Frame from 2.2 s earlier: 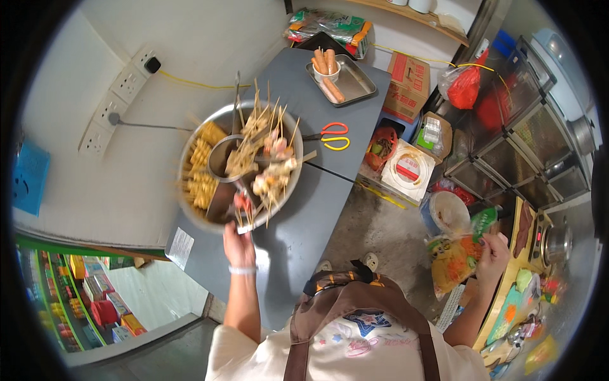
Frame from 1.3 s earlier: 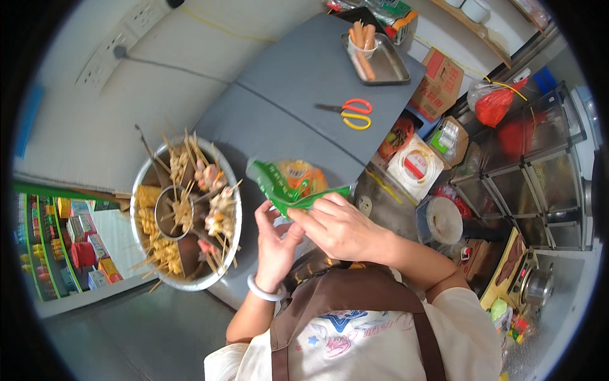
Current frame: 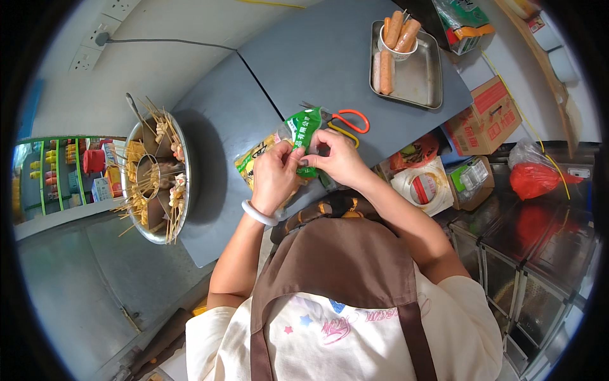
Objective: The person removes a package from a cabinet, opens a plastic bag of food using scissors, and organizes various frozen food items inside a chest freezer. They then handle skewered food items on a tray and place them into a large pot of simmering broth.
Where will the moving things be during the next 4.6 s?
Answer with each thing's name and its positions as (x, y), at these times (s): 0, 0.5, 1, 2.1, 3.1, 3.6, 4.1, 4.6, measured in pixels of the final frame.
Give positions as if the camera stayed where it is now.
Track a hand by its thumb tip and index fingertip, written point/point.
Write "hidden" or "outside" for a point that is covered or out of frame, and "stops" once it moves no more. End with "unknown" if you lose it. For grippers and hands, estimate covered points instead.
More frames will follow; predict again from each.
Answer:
green-topped plastic food bag: (281, 148) (277, 153) (278, 148) (290, 168) (289, 160) (292, 159) (292, 161) (279, 161)
pair of yellow crinkled food strips: hidden hidden hidden hidden (343, 123) (411, 94) (412, 90) (411, 87)
left hand: (301, 151)/(291, 162) (308, 164)/(299, 172) (288, 163)/(282, 176) (308, 123)/(305, 110) (270, 108)/(276, 105) (270, 128)/(271, 124) stops
right hand: (302, 163)/(314, 152) (326, 149)/(328, 147) (332, 144)/(332, 139) (294, 157)/(299, 159) (350, 119)/(340, 109) (425, 90)/(421, 84) (426, 94)/(424, 87) (307, 163)/(306, 163)

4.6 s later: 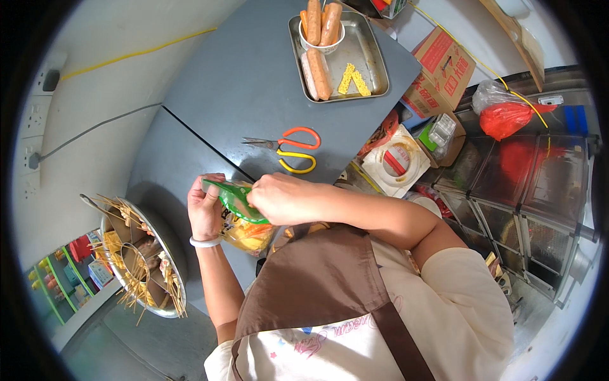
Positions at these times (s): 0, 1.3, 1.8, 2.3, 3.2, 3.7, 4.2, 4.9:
green-topped plastic food bag: (242, 215) (239, 217) (211, 204) (215, 210) (231, 220) (239, 205) (232, 213) (212, 205)
short yellow food pieces: hidden hidden (316, 98) (364, 84) stops
left hand: (215, 186)/(218, 181) (206, 189)/(206, 189) (155, 234)/(154, 229) (169, 246)/(167, 238) (237, 265)/(206, 210) (231, 226)/(227, 207) (243, 256)/(221, 201) (174, 225)/(171, 211)
right hand: (269, 208)/(268, 207) (268, 205)/(265, 203) (316, 90)/(301, 83) (370, 53)/(363, 42) (237, 230)/(232, 226) (231, 221)/(232, 213) (240, 224)/(240, 222) (374, 87)/(377, 91)

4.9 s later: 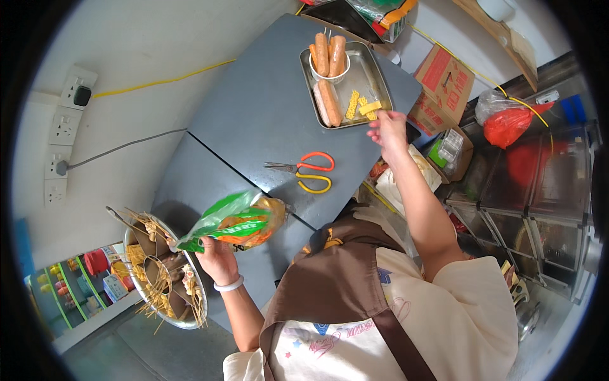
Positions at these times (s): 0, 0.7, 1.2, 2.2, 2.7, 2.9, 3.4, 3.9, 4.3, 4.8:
green-topped plastic food bag: (238, 221) (201, 277) (221, 244) (216, 215) (202, 248) (197, 247) (269, 153) (319, 141) (329, 159) (324, 161)
red and yellow scissors: (304, 170) (256, 224) (255, 219) (254, 208) stops
metal tray with sausages: (346, 85) (346, 85) (343, 88) (451, 95) stops
pair of yellow crinkled food strips: (357, 104) (357, 104) (355, 108) (446, 110) (438, 82) hidden hidden hidden hidden hidden
short yellow food pieces: (370, 109) (370, 109) (367, 112) (453, 117) (442, 86) hidden hidden hidden hidden hidden
grey chest freezer lid: (295, 114) (295, 114) (295, 114) (295, 114) (321, 107) (205, 71) (190, 98) stops
pink and clear sausage bag: hidden hidden hidden hidden hidden (319, 94) (319, 94) (319, 94) (317, 95) (288, 113)
left hand: (202, 237)/(200, 225) (186, 305)/(183, 287) (192, 265)/(193, 249) (168, 237)/(169, 223) (167, 282)/(166, 268) (169, 276)/(167, 265) (237, 170)/(234, 165) (309, 150)/(315, 155) (321, 167)/(325, 169) (319, 173)/(319, 171)
right hand: (379, 111)/(382, 115) (262, 225)/(255, 215) (384, 105)/(385, 107) (463, 127)/(464, 130) (381, 118)/(376, 103) outside (307, 138)/(254, 97) (330, 93)/(330, 70) (329, 88)/(331, 88) (297, 121)/(297, 117)

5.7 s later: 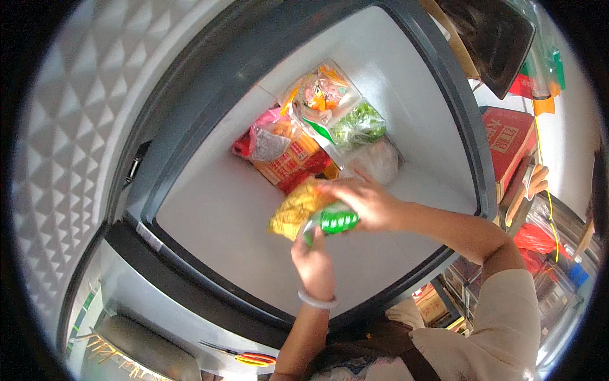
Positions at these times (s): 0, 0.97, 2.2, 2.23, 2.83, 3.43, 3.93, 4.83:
green-topped plastic food bag: (312, 211) (400, 111) (430, 125) (424, 119) (345, 80) (339, 86) (336, 68) (335, 81)
orange and clear shrimp packet: (324, 91) (332, 82) (360, 142) (362, 148) (365, 156) (358, 147) stops
clear packet with yellow and green trim: (299, 105) (299, 105) (299, 105) (299, 105) (299, 105) (295, 104) (303, 102) (290, 115)
left hand: (318, 228)/(322, 223) (341, 93)/(335, 79) (354, 164)/(350, 159) (356, 165)/(352, 162) (365, 176)/(356, 176) (320, 92)/(317, 88) (323, 74)/(312, 71) (350, 120)/(347, 109)
right hand: (343, 228)/(325, 190) (415, 142)/(412, 135) (452, 153)/(451, 142) (447, 145)/(445, 134) (371, 88)/(368, 83) (369, 104)/(365, 96) (350, 86)/(349, 71) (315, 106)/(307, 94)

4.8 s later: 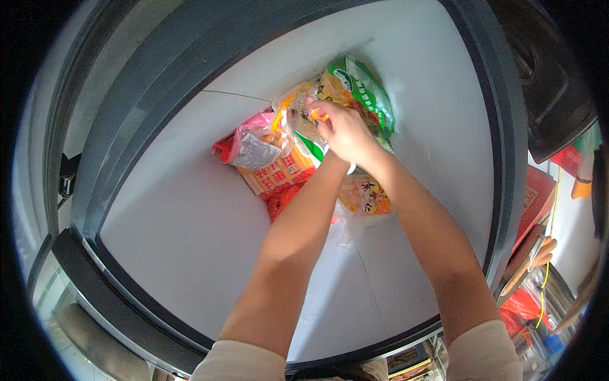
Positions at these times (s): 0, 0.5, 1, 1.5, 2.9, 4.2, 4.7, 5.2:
clear packet with yellow and green trim: (303, 119) (309, 112) (308, 111) (308, 110) (304, 111) (320, 117) hidden hidden
left hand: (367, 145)/(367, 132) (325, 139)/(313, 150) (309, 132)/(300, 120) (289, 118)/(288, 121) (307, 103)/(301, 105) (299, 173)/(293, 164) (324, 344)/(322, 331) outside
right hand: (334, 120)/(328, 103) (325, 110)/(326, 100) (324, 112)/(326, 112) (322, 101)/(336, 81) (325, 113)/(317, 89) (320, 120)/(321, 107) (356, 225)/(351, 215) (379, 307)/(373, 294)

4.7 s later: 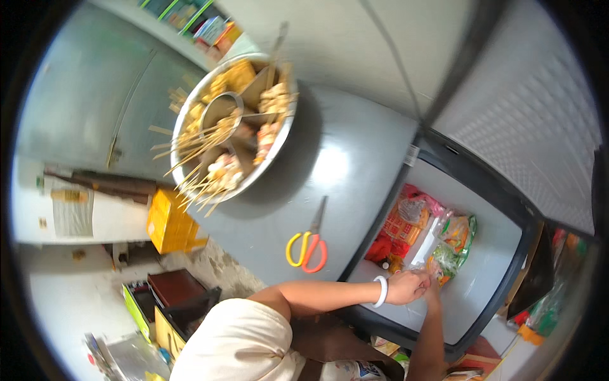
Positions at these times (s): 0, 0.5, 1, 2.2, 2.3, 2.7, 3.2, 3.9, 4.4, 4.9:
orange and clear shrimp packet: (438, 270) (438, 270) (438, 270) (438, 270) (438, 270) (438, 270) (429, 275) (431, 280) (428, 278) (471, 269)
left hand: (420, 290)/(424, 284) (397, 278)/(402, 273) (392, 271)/(398, 266) (389, 308)/(394, 304) (388, 300)/(393, 296) (391, 301)/(398, 294) (395, 304)/(403, 296) (395, 307)/(401, 296) (427, 271)/(430, 267) (467, 228)/(465, 234)
right hand: (421, 279)/(421, 273) (419, 312)/(421, 304) (415, 328)/(415, 321) (417, 341)/(430, 338) (416, 298)/(427, 290) (431, 212)/(438, 206) (434, 258)/(439, 254) (430, 281)/(434, 278) (435, 303)/(441, 295) (474, 279)/(476, 277)

